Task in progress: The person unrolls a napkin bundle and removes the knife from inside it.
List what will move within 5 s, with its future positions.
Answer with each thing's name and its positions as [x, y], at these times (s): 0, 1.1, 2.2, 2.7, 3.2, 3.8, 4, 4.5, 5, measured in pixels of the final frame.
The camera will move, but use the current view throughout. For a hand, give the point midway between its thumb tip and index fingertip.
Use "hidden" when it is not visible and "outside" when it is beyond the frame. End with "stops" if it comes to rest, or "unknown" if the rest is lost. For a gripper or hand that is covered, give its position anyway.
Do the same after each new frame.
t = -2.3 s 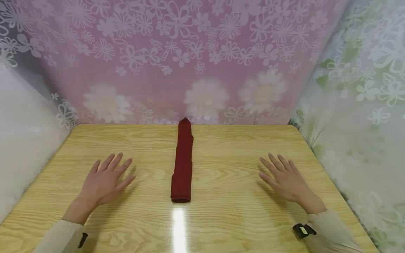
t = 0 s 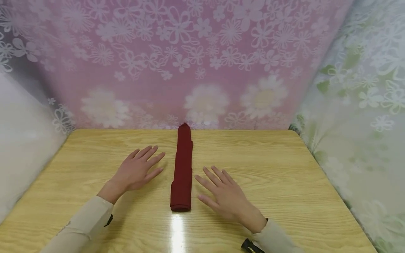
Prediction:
right hand: [202, 185] [188, 193] unknown

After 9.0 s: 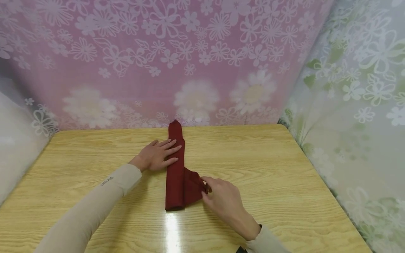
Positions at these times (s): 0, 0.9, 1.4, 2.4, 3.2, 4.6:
right hand: [206, 185] [214, 192] [218, 195] [221, 198] [221, 189] [213, 192]

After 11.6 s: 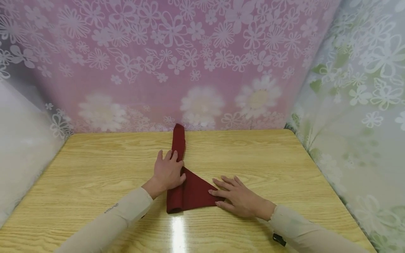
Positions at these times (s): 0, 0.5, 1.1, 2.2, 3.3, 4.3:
dark red cloth napkin: [182, 179] [180, 178] [178, 179] [174, 178] stops
left hand: [188, 168] [184, 167] [180, 167] [171, 168] [168, 169] [181, 172]

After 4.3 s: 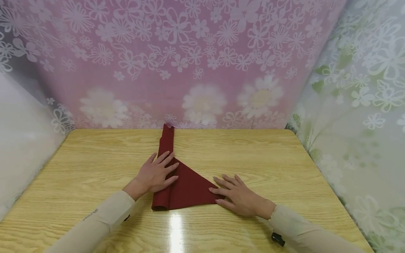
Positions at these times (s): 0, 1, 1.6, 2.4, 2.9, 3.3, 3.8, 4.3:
dark red cloth napkin: [174, 176] [174, 176] [173, 177] [173, 177] [171, 177] [169, 177] [165, 177] [162, 176]
left hand: [182, 170] [176, 171] [176, 173] [175, 174] [165, 175] [166, 171] [155, 170] [154, 173]

